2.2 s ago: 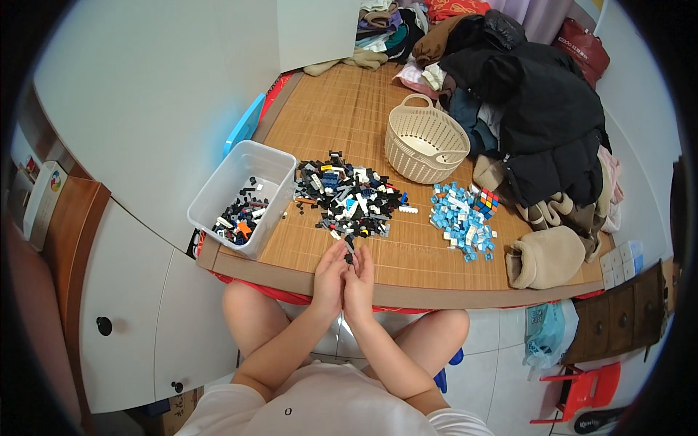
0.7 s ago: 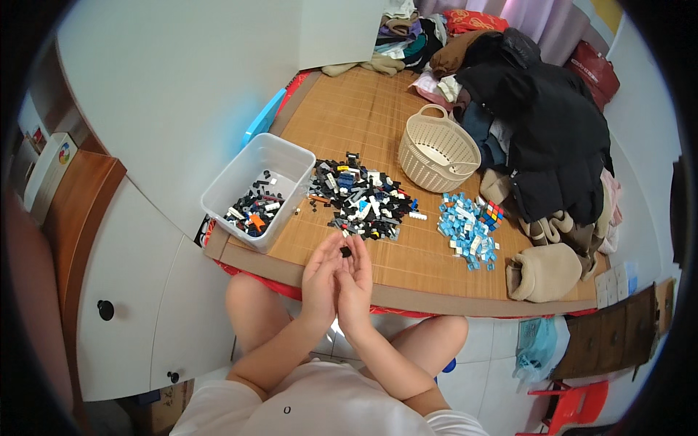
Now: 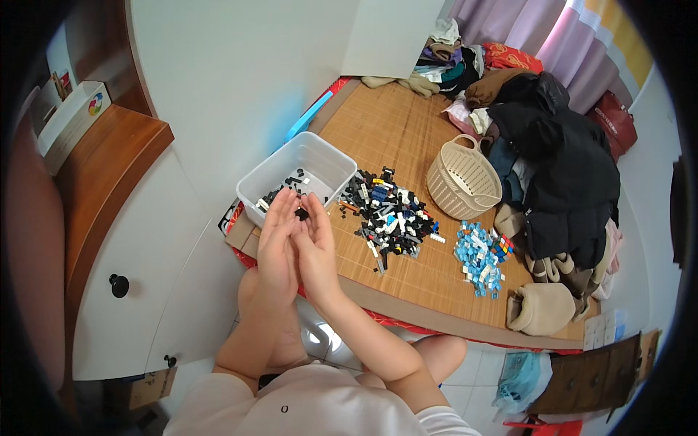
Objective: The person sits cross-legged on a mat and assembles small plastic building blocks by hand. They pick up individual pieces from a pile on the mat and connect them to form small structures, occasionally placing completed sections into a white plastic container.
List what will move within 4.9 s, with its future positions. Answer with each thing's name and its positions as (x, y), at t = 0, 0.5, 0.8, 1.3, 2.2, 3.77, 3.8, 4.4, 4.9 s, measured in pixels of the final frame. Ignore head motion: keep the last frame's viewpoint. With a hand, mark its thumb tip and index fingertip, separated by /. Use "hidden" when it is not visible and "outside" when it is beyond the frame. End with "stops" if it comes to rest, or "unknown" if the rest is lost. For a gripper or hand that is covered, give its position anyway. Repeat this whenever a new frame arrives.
long black and grey block pieces: (383, 262) (383, 262) (383, 262) (383, 262) (389, 261) (315, 210) (311, 209) hidden hidden
left hand: (288, 221)/(288, 191) (281, 219)/(280, 191) (322, 241)/(325, 212) (370, 277)/(366, 263) (381, 265)/(378, 255) (302, 239)/(306, 211) (298, 238)/(303, 210) (287, 235)/(291, 208) (347, 250)/(345, 230)
right hand: (297, 226)/(312, 196) (291, 223)/(305, 194) (334, 254)/(350, 223) (385, 280)/(396, 260) (382, 270)/(389, 254) (311, 238)/(321, 206) (308, 237)/(317, 204) (297, 234)/(306, 201) (371, 266)/(383, 244)

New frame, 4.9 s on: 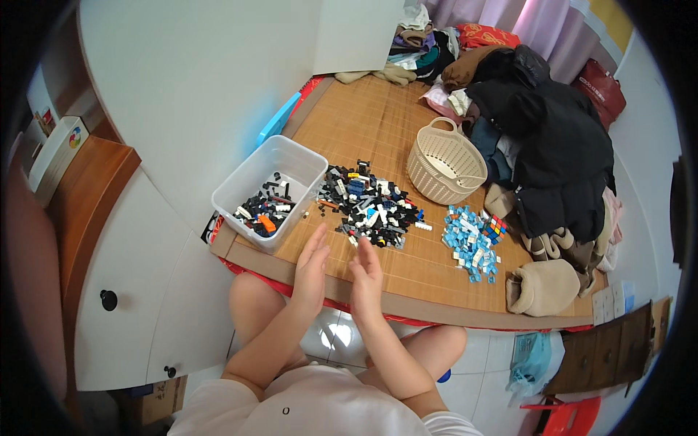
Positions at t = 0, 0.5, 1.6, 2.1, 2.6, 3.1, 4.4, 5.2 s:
small bunch of white and grey blocks: hidden (354, 245) (362, 262) (365, 261) (366, 264) (366, 265) hidden hidden
left hand: (324, 248)/(323, 228) (340, 233)/(335, 219) (354, 268)/(352, 251) (359, 266)/(360, 252) (359, 271)/(361, 257) (359, 271)/(361, 257) (246, 217)/(249, 192) (328, 245)/(325, 224)
right hand: (353, 262)/(364, 239) (381, 260)/(393, 243) (363, 278)/(376, 258) (360, 273)/(371, 254) (361, 280)/(372, 261) (360, 284)/(371, 262) (265, 230)/(277, 195) (374, 273)/(386, 252)

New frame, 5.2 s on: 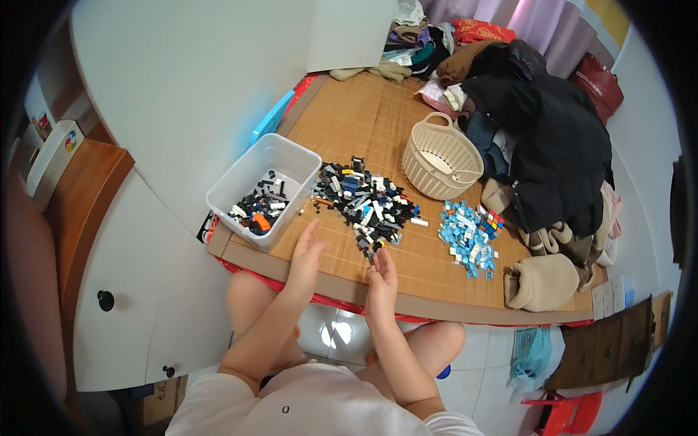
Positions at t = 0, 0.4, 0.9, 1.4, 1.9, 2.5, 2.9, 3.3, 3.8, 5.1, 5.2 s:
small bunch of dark grey blocks: hidden hidden hidden (361, 257) (361, 257) (357, 257) (359, 259) (360, 264) (361, 268) (261, 214) (259, 219)
left hand: (324, 242)/(320, 222) (311, 226)/(305, 205) (335, 224)/(337, 204) (331, 247)/(340, 232) (336, 263)/(341, 242) (349, 269)/(347, 246) (352, 271)/(350, 253) (356, 271)/(355, 253) (356, 273)/(357, 256) (245, 230)/(245, 203) (240, 232)/(241, 204)
right hand: (370, 269)/(382, 248) (374, 265)/(388, 244) (359, 246)/(373, 225) (375, 261)/(377, 241) (357, 277)/(372, 255) (355, 275)/(366, 253) (355, 274)/(364, 252) (356, 276)/(365, 255) (356, 280)/(365, 258) (259, 233)/(269, 202) (258, 233)/(269, 201)

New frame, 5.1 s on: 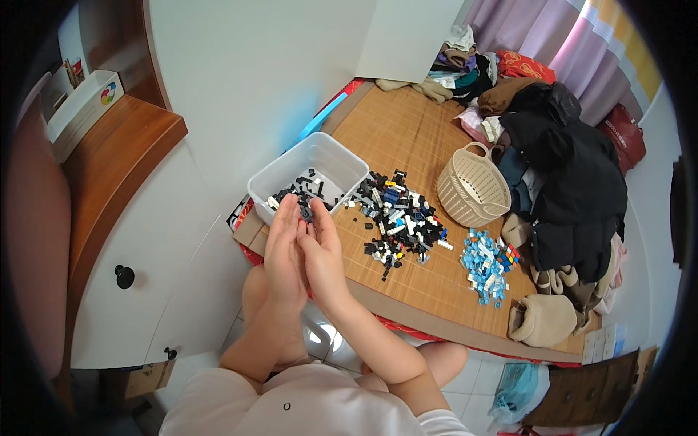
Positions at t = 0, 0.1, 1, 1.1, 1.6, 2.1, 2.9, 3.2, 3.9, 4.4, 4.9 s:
small bunch of black blocks: (386, 272) (386, 272) (386, 272) (386, 272) (389, 270) (394, 267) (395, 267) (396, 265) (340, 216) hidden hidden
left hand: (291, 226)/(291, 198) (285, 227)/(286, 198) (360, 263)/(360, 251) (363, 263)/(362, 251) (381, 268)/(380, 256) (387, 273)/(389, 262) (385, 274)/(387, 261) (385, 275)/(388, 261) (327, 240)/(329, 212) (291, 228)/(290, 199) (343, 248)/(346, 223)
right hand: (302, 232)/(314, 201) (301, 231)/(314, 200) (390, 292)/(404, 275) (390, 290)/(404, 274) (382, 279)/(398, 262) (383, 279)/(395, 261) (385, 281)/(397, 260) (389, 280)/(400, 260) (337, 239)/(345, 209) (307, 232)/(315, 200) (360, 270)/(369, 245)

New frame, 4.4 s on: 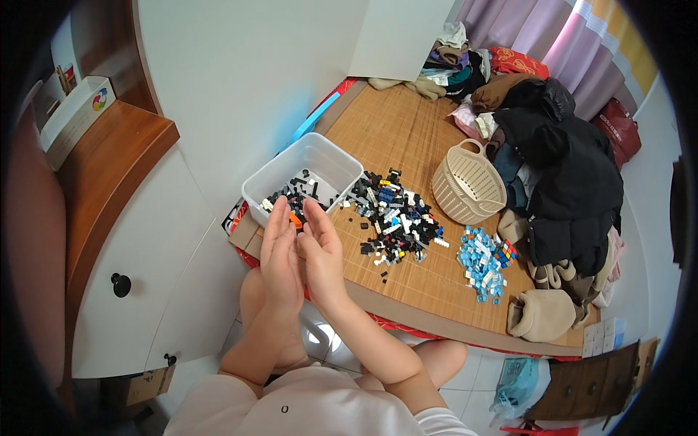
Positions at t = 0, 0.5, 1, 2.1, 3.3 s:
left hand: (287, 230)/(285, 201) (339, 249)/(342, 223) (358, 253)/(355, 239) (371, 262)/(370, 246) (378, 273)/(375, 257)
right hand: (303, 234)/(310, 202) (357, 270)/(365, 245) (376, 289)/(386, 271) (381, 271)/(393, 255) (379, 278)/(392, 259)

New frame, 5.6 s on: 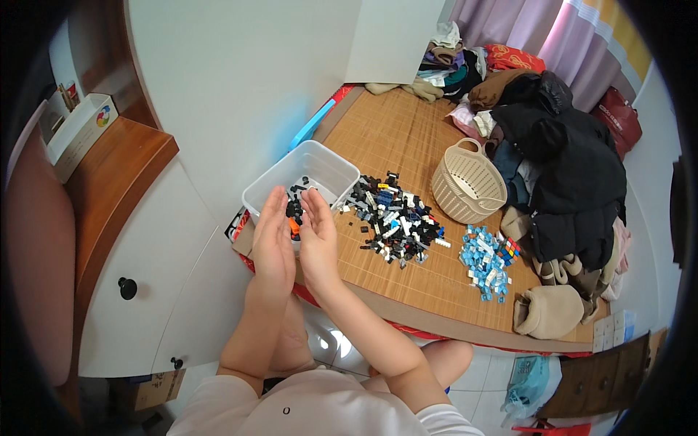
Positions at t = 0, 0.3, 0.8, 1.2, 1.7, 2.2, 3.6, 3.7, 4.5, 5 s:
small bunch of black and white blocks: hidden hidden hidden (387, 256) (388, 262) (384, 265) (383, 275) (383, 275) (328, 219) hidden
left hand: (278, 213)/(279, 190) (298, 222)/(299, 196) (354, 247)/(351, 233) (367, 248)/(361, 236) (387, 263)/(385, 248) (383, 267)/(382, 252) (378, 278)/(380, 262) (378, 278)/(380, 262) (318, 228)/(320, 201) (281, 218)/(279, 193)
right hand: (304, 219)/(311, 191) (320, 231)/(328, 202) (404, 286)/(419, 268) (395, 277)/(411, 257) (385, 273)/(400, 257) (381, 277)/(393, 260) (378, 287)/(391, 268) (379, 287)/(391, 267) (327, 236)/(338, 206) (299, 230)/(309, 197)

